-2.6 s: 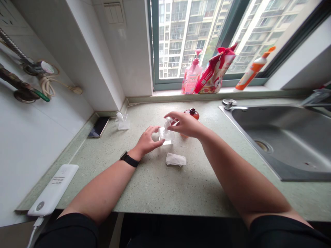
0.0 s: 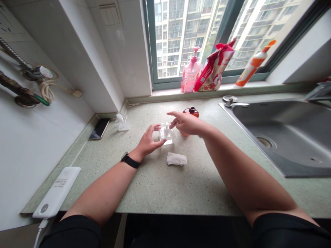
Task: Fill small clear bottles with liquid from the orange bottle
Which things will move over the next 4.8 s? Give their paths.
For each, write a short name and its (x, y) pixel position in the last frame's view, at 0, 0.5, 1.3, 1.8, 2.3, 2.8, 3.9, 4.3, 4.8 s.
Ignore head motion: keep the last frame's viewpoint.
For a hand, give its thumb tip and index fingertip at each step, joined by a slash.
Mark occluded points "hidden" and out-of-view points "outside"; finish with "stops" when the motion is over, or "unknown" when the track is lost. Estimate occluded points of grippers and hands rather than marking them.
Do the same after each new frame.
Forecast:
small clear square bottle: (167, 136) (167, 137) (167, 137) (166, 136) (162, 133) (164, 133) hidden (238, 113) (225, 117)
white pump cap with tube: (167, 128) (167, 128) (166, 128) (165, 126) (162, 124) (164, 123) (287, 83) (238, 104) (227, 108)
left hand: (166, 141)/(161, 126) (166, 141)/(161, 127) (166, 141)/(160, 125) (165, 140)/(159, 124) (164, 137)/(155, 125) (164, 137)/(154, 123) (158, 131)/(156, 125) (158, 131)/(158, 126) (159, 131)/(159, 128)
right hand: (178, 128)/(165, 115) (176, 127)/(164, 113) (167, 134)/(162, 113) (165, 134)/(160, 114) (162, 130)/(161, 117) (160, 126)/(158, 120) (225, 89)/(221, 86) (220, 104)/(218, 103) (218, 108)/(216, 106)

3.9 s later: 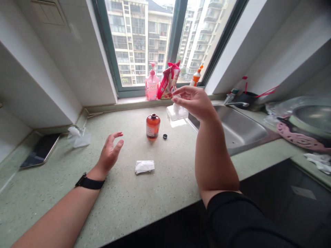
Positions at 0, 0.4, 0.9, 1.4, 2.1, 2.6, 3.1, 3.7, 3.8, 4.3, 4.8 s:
small clear square bottle: hidden (178, 120) (175, 122) (165, 126) stops
white pump cap with tube: (177, 103) (178, 113) (176, 115) (171, 117) stops
small clear square bottle: (81, 139) (81, 139) (81, 139) (81, 139) (81, 139) (83, 135) (123, 143) (126, 146) (126, 146) (128, 142) (128, 142)
white pump cap with tube: (73, 132) (73, 132) (73, 132) (73, 132) (81, 128) (86, 125) (133, 138) (136, 141) (136, 142) (135, 139) (136, 138)
left hand: (122, 141)/(122, 134) (123, 141)/(124, 136) (124, 141)/(125, 138) (126, 142)/(127, 138) (91, 135)/(62, 126) (94, 135)/(76, 127) (130, 149)/(121, 138) (135, 153)/(128, 140) (134, 152)/(128, 140) (132, 150)/(124, 137) (132, 151)/(125, 136)
right hand: (173, 100)/(170, 97) (175, 110)/(174, 109) (175, 113)/(174, 112) (174, 113)/(174, 112) (155, 107)/(153, 108) (138, 122)/(136, 116) (130, 145)/(132, 135) (130, 145)/(133, 141) (130, 145)/(131, 142) (133, 141)/(134, 138) (132, 142)/(135, 135)

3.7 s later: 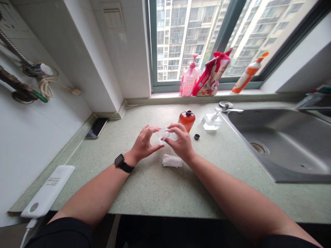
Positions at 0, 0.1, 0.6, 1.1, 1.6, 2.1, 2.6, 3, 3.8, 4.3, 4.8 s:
small clear square bottle: (158, 138) (158, 137) (160, 134) (160, 134) (160, 135) (159, 136) (158, 137) (157, 134) (153, 132) stops
white pump cap with tube: (168, 135) (167, 135) (167, 133) (168, 132) (168, 133) (167, 134) (166, 134) (166, 132) (171, 130) (177, 129) (204, 124)
left hand: (165, 146)/(160, 132) (164, 145)/(160, 132) (162, 143)/(157, 129) (163, 143)/(158, 128) (163, 144)/(159, 129) (162, 143)/(159, 129) (163, 144)/(160, 129) (162, 143)/(158, 127) (154, 138)/(155, 125) (153, 137)/(153, 123) (155, 137)/(151, 122)
right hand: (161, 138)/(165, 135) (161, 138)/(163, 135) (165, 134)/(166, 132) (164, 135)/(167, 129) (163, 137)/(166, 128) (162, 138)/(164, 130) (161, 139)/(163, 130) (163, 136)/(164, 131) (170, 132)/(170, 129) (175, 133)/(174, 130) (203, 130)/(201, 125)

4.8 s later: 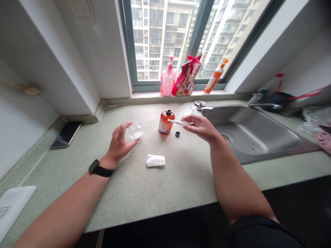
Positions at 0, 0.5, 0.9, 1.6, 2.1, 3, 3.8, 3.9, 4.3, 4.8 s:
small clear square bottle: (134, 132) (137, 132) (138, 133) (139, 132) (144, 137) (144, 137) (143, 134) stops
white pump cap with tube: (182, 123) (193, 132) (190, 134) stops
orange bottle with black neck: (166, 123) (166, 123) (166, 123) (166, 123) (166, 123) (156, 117) (157, 120) (156, 120) stops
left hand: (138, 139)/(132, 124) (139, 140)/(133, 124) (140, 140)/(134, 124) (140, 140)/(133, 123) (144, 144)/(137, 126) (144, 145)/(140, 132) stops
right hand: (182, 128)/(180, 123) (192, 136)/(191, 134) (191, 136)/(190, 135) (189, 133)/(189, 130) (171, 128)/(179, 115) (156, 123)/(162, 113) (155, 128)/(159, 114) (156, 128)/(159, 115) (158, 127)/(159, 116) (160, 126)/(157, 116)

